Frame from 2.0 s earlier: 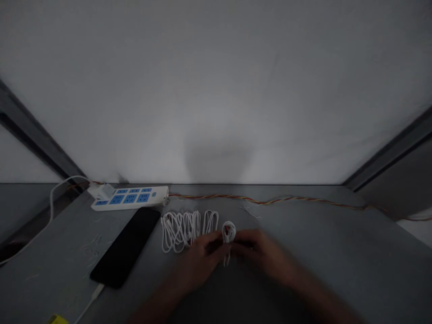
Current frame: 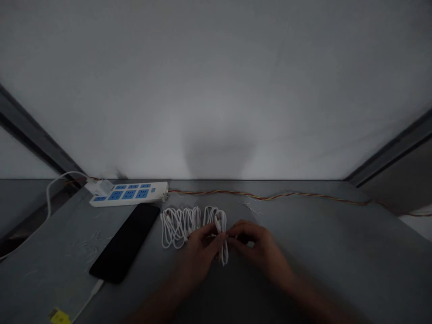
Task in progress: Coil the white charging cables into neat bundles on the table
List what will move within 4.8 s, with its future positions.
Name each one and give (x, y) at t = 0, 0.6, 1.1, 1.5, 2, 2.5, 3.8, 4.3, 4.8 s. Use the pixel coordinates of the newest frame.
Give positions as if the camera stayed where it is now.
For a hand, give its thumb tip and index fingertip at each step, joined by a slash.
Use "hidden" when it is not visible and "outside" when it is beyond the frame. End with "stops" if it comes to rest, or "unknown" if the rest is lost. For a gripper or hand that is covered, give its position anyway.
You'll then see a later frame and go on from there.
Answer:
white charging cable: (223, 237) (223, 237) (225, 239) (226, 239) (224, 243) (225, 244) (232, 240) (260, 249) (303, 225)
left hand: (227, 232)/(229, 234) (227, 231)/(225, 229) (228, 233)/(232, 231) (226, 232)/(231, 228) (232, 236)/(233, 239) (232, 237)/(234, 238) (230, 252)/(238, 235) (232, 251)/(233, 229) (226, 245)/(234, 236)
right hand: (226, 236)/(225, 238) (225, 236)/(229, 239) (229, 237)/(231, 242) (229, 237)/(232, 242) (230, 242)/(224, 240) (230, 241)/(230, 244) (226, 242)/(226, 237) (251, 233)/(252, 233) (293, 209)/(287, 203)

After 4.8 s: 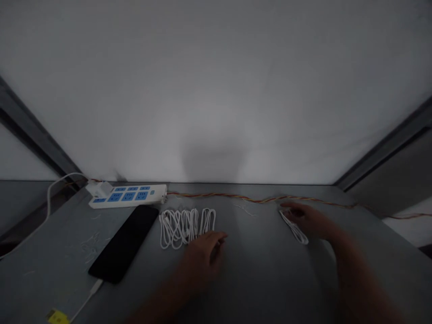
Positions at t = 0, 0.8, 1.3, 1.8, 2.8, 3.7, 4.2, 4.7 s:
white charging cable: (208, 221) (216, 227) (224, 233) (228, 247) (226, 239) (223, 237) (229, 244) (236, 233)
left hand: (222, 245)/(230, 236) (213, 236)/(217, 232) (212, 237)/(221, 232) (218, 247)/(225, 243) (214, 225)/(210, 215) (207, 226)/(208, 219) (205, 215)/(203, 216) (200, 210)/(199, 205)
right hand: (285, 211)/(280, 206) (233, 228)/(222, 220) (235, 237)/(219, 229) (241, 244)/(225, 241) (235, 231)/(235, 239) (239, 241)/(240, 243) (251, 242)/(247, 242) (259, 200)/(253, 204)

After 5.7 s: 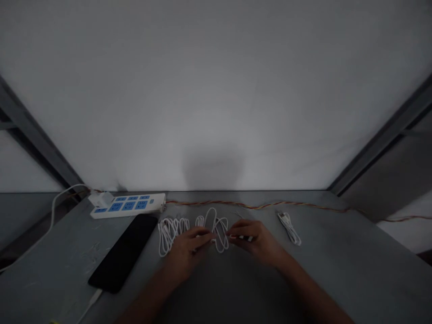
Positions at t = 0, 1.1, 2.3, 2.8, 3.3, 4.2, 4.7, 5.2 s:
left hand: (211, 240)/(221, 234) (204, 243)/(213, 236) (203, 244)/(213, 238) (203, 243)/(212, 238) (204, 244)/(213, 238) stops

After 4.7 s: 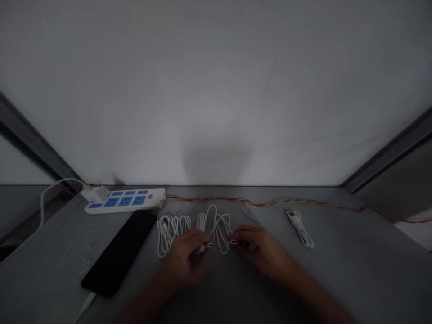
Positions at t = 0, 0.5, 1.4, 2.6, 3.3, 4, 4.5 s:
white charging cable: (221, 230) (221, 230) (230, 240) (223, 218) (225, 238) (221, 241) (218, 233)
left hand: (205, 249)/(215, 245) (207, 248)/(215, 244) (202, 230)/(200, 239) unknown
right hand: (230, 243)/(225, 244) (232, 242)/(226, 243) (240, 229)/(240, 228) (284, 200)/(287, 208) (254, 206)/(246, 209) (249, 217)/(256, 214) (248, 216)/(256, 212)

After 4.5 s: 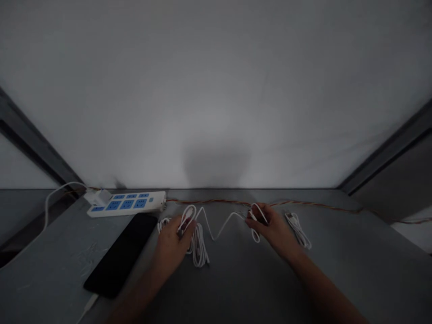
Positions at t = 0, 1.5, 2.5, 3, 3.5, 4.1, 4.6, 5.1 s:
white charging cable: (217, 234) (218, 229) (219, 233) (225, 245) (219, 248) (219, 256) (224, 275) (227, 277)
left hand: (194, 220)/(192, 229) (193, 215)/(187, 212) (203, 228)/(205, 220) (220, 243)/(216, 226) (228, 255)/(227, 237) (237, 265)/(230, 278) (232, 316)/(230, 301) (240, 316)/(231, 305)
right hand: (246, 218)/(253, 214) (257, 205)/(252, 207) (246, 218)/(235, 217) (227, 236)/(222, 250) (218, 256)/(215, 258) (237, 278)/(217, 234) (227, 302)/(213, 258) (219, 287)/(225, 273)

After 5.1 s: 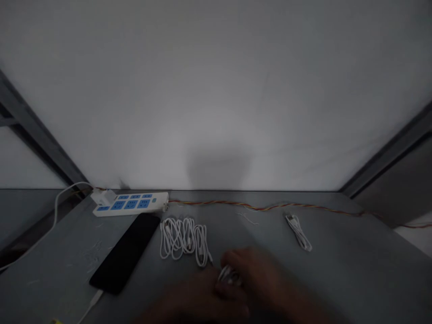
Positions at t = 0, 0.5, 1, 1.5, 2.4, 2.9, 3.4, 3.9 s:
white charging cable: (228, 276) (228, 281) (224, 285) (226, 249) (216, 236) (223, 238) (223, 237) (231, 244)
thin white twist tie: hidden hidden hidden (243, 215) (250, 209) hidden hidden hidden
left hand: (240, 313)/(231, 303) (234, 266)/(229, 284) (231, 270)/(226, 292) (227, 250)/(226, 263) (218, 237)/(227, 247) (221, 241)/(226, 254) (222, 243)/(230, 246) (219, 255)/(226, 235)
right hand: (220, 286)/(226, 272) (230, 256)/(235, 270) (230, 260)/(234, 274) (248, 216)/(245, 216) (256, 208)/(253, 209) (225, 234)/(224, 242) (220, 244)/(217, 249) (219, 252)/(219, 253)

